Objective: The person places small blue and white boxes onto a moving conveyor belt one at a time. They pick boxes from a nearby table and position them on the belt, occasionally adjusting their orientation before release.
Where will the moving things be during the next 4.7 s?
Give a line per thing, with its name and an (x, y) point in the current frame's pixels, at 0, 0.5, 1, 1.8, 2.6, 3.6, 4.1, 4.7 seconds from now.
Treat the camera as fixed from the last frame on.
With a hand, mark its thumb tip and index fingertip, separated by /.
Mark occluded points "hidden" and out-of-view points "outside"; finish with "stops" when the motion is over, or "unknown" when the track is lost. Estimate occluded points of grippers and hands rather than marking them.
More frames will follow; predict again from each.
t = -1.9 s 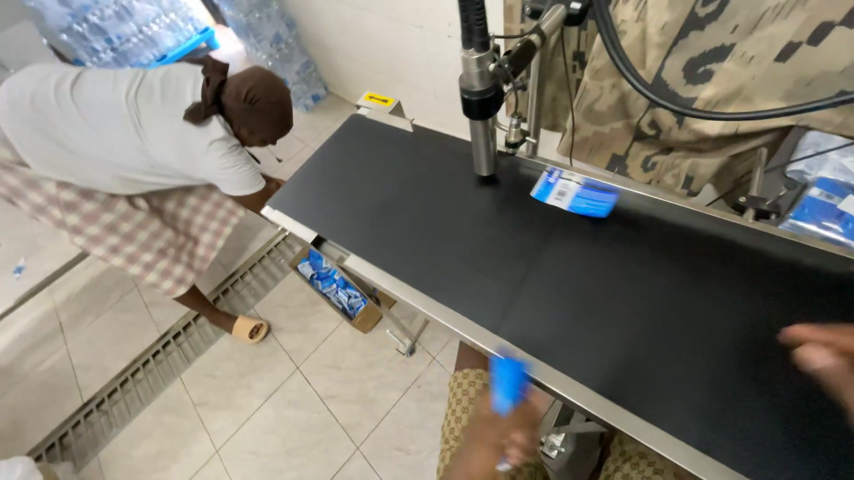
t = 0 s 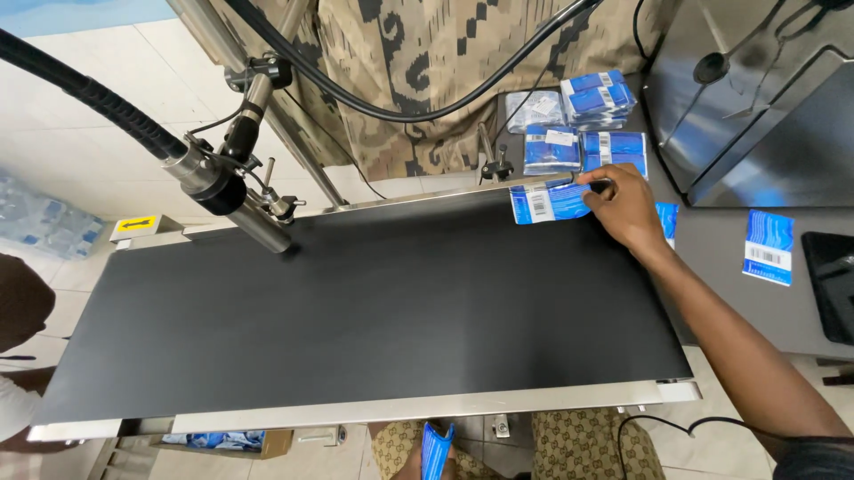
bunch of blue and white labels: hidden (487, 437) (494, 433) (446, 453) (495, 422) (461, 459) (451, 451) (505, 428)
blue and white barcode label: (552, 201) (410, 230) (410, 230) (410, 230) hidden hidden hidden hidden
blue and white barcode label: hidden hidden (504, 388) (563, 199) (360, 236) (360, 236) hidden hidden
blue and white barcode label: hidden hidden hidden hidden hidden (573, 208) (522, 204) (522, 204)
right hand: (585, 191)/(579, 182) (512, 371)/(493, 371) (533, 366)/(524, 357) (597, 184)/(595, 181) (518, 409)/(498, 389) (604, 196)/(608, 184) (577, 189)/(578, 188) (525, 408)/(496, 387)

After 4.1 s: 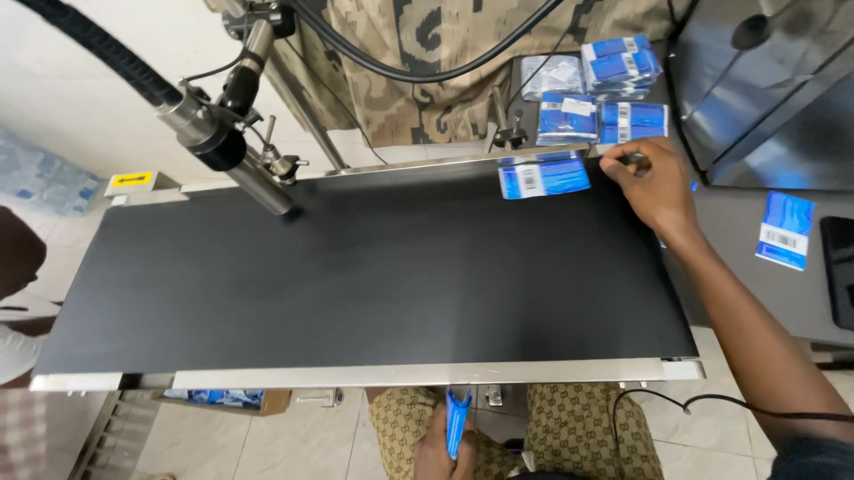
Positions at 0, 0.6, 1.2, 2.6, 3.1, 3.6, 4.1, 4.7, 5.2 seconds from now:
bunch of blue and white labels: (456, 421) (517, 402) (497, 401) (513, 396) (499, 398) (489, 397) (492, 391) (508, 393) (479, 401)
blue and white barcode label: hidden hidden (549, 284) (178, 227) (178, 227) (178, 227) hidden hidden hidden
blue and white barcode label: hidden hidden hidden hidden (571, 238) (585, 168) (479, 181) stops
blue and white barcode label: hidden hidden hidden hidden hidden hidden hidden (521, 360) (587, 195)
left hand: (460, 434)/(470, 424) (521, 421)/(506, 409) (499, 422)/(488, 393) (518, 416)/(504, 406) (500, 421)/(489, 405) (494, 414)/(483, 411) (496, 411)/(482, 383) (513, 411)/(498, 404) (483, 422)/(471, 394)
right hand: (605, 164)/(606, 162) (543, 385)/(513, 363) (598, 244)/(593, 233) (532, 381)/(510, 361) (602, 218)/(606, 210) (614, 156)/(617, 149) (557, 228)/(552, 230) (539, 357)/(525, 331) (608, 178)/(618, 166)

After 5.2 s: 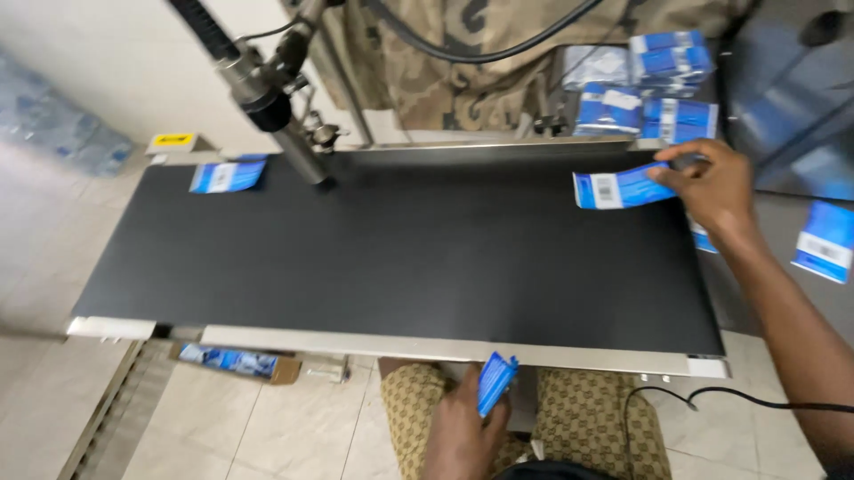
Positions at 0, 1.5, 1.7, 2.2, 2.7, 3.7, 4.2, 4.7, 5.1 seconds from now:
bunch of blue and white labels: (495, 383) (528, 381) (523, 379) (505, 383) (498, 381) (522, 377) (527, 375) (505, 377) (503, 376)
blue and white barcode label: (624, 188) (328, 174) (328, 174) (328, 174) hidden hidden hidden hidden hidden
blue and white barcode label: hidden (525, 363) (525, 346) (634, 178) (608, 165) (195, 180) (195, 180) (195, 180) hidden
blue and white barcode label: hidden hidden hidden hidden hidden (539, 348) (556, 326) (642, 170) (619, 169)
left hand: (499, 403)/(488, 375) (534, 398)/(517, 393) (529, 398)/(515, 393) (509, 401)/(494, 374) (504, 393)/(493, 388) (529, 396)/(515, 387) (531, 393)/(516, 380) (508, 391)/(501, 381) (509, 390)/(500, 381)
right hand: (647, 173)/(659, 162) (556, 368)/(538, 339) (572, 341)/(562, 317) (661, 167)/(677, 156) (649, 151)/(650, 148) (570, 326)/(569, 311) (587, 309)/(584, 288) (677, 158)/(684, 152) (657, 149)/(658, 148)

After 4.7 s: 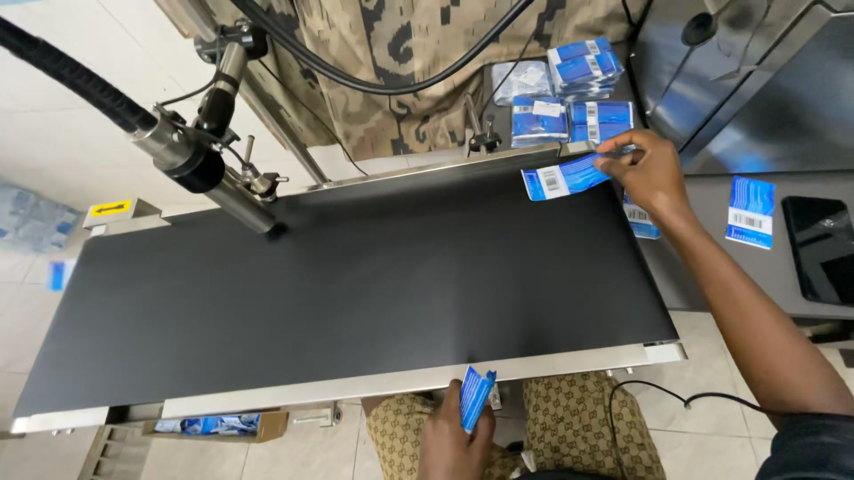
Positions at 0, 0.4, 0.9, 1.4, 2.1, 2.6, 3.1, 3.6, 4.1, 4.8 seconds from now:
bunch of blue and white labels: (475, 397) (473, 397) (492, 390) (498, 394) (489, 395) (483, 395) (503, 391) (493, 399) (476, 410) (479, 399)
blue and white barcode label: (566, 177) (546, 179) (400, 204) (400, 204) (400, 204) hidden hidden hidden hidden hidden
blue and white barcode label: hidden hidden hidden hidden (556, 199) (534, 175) (390, 199) (390, 199) (390, 199) hidden
blue and white barcode label: hidden hidden hidden hidden hidden hidden hidden (501, 344) (568, 177) (96, 271)
left hand: (480, 410)/(471, 402) (480, 409)/(471, 402) (497, 409)/(482, 392) (507, 413)/(490, 403) (495, 409)/(484, 397) (492, 408)/(480, 404) (512, 405)/(498, 393) (500, 409)/(489, 401) (485, 417)/(474, 405) (486, 408)/(477, 403)
right hand: (596, 161)/(601, 155) (577, 155)/(578, 154) (517, 348)/(500, 342) (512, 385)/(513, 374) (586, 178)/(591, 171) (577, 159)/(571, 155) (523, 369)/(493, 354) (542, 319)/(534, 317) (599, 158)/(596, 154) (549, 178)/(540, 176)

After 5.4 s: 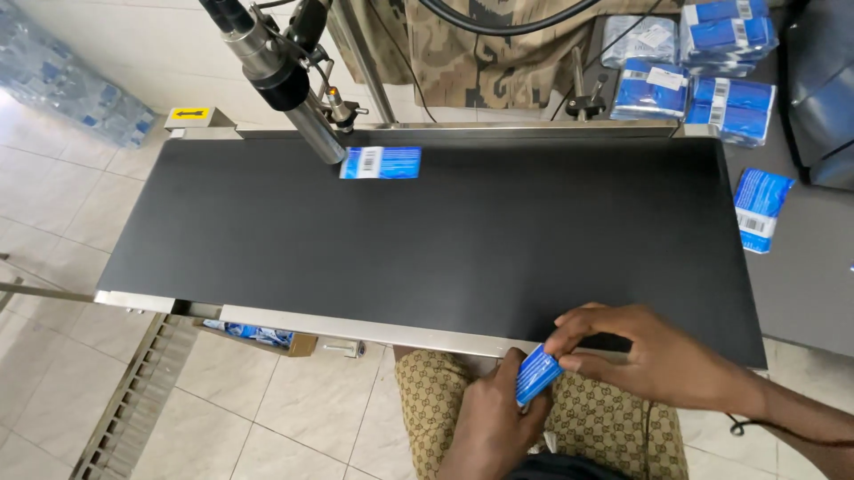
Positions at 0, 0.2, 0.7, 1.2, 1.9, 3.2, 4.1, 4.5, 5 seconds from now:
bunch of blue and white labels: (535, 375) (542, 372) (536, 369) (517, 371) (522, 368) (538, 376) (531, 368) (537, 373) (533, 377)
blue and white barcode label: hidden hidden (598, 286) (686, 152) (538, 147) (538, 147) hidden hidden hidden
blue and white barcode label: hidden hidden hidden hidden hidden (750, 182) (231, 175) stops
left hand: (543, 394)/(528, 374) (551, 391)/(535, 378) (538, 389)/(528, 368) (525, 383)/(515, 377) (530, 381)/(519, 371) (542, 393)/(529, 367) (538, 380)/(525, 367) (545, 390)/(531, 376) (541, 395)/(529, 382)
right hand: (567, 364)/(542, 348) (573, 369)/(560, 358) (653, 262)/(646, 254) (736, 138)/(730, 127) (628, 214)/(618, 209) (711, 175)/(721, 168) (670, 173)/(665, 167) (561, 353)/(530, 328) (557, 373)/(540, 351)

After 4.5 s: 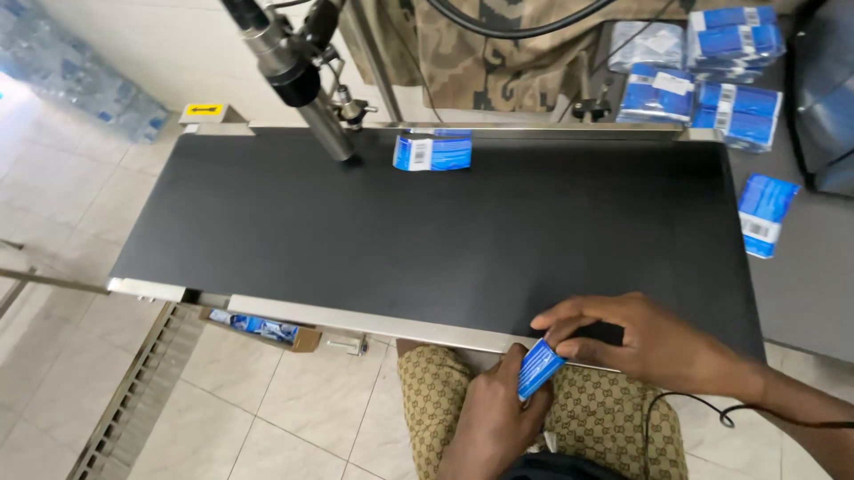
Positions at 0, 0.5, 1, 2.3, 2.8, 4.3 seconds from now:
bunch of blue and white labels: (538, 369) (534, 372) (534, 367) (553, 376) (565, 376) (492, 353)
blue and white barcode label: hidden (537, 362) (615, 258) (497, 145) (497, 145) hidden
blue and white barcode label: hidden hidden hidden hidden (598, 334) (666, 153)
left hand: (545, 386)/(532, 372) (542, 390)/(529, 377) (539, 386)/(528, 364) (570, 387)/(560, 371) (567, 393)/(557, 390) (517, 354)/(527, 352)
right hand: (562, 347)/(531, 323) (557, 368)/(541, 346) (663, 241)/(671, 226) (592, 373)/(559, 351) (622, 333)/(611, 324) (712, 145)/(706, 136)

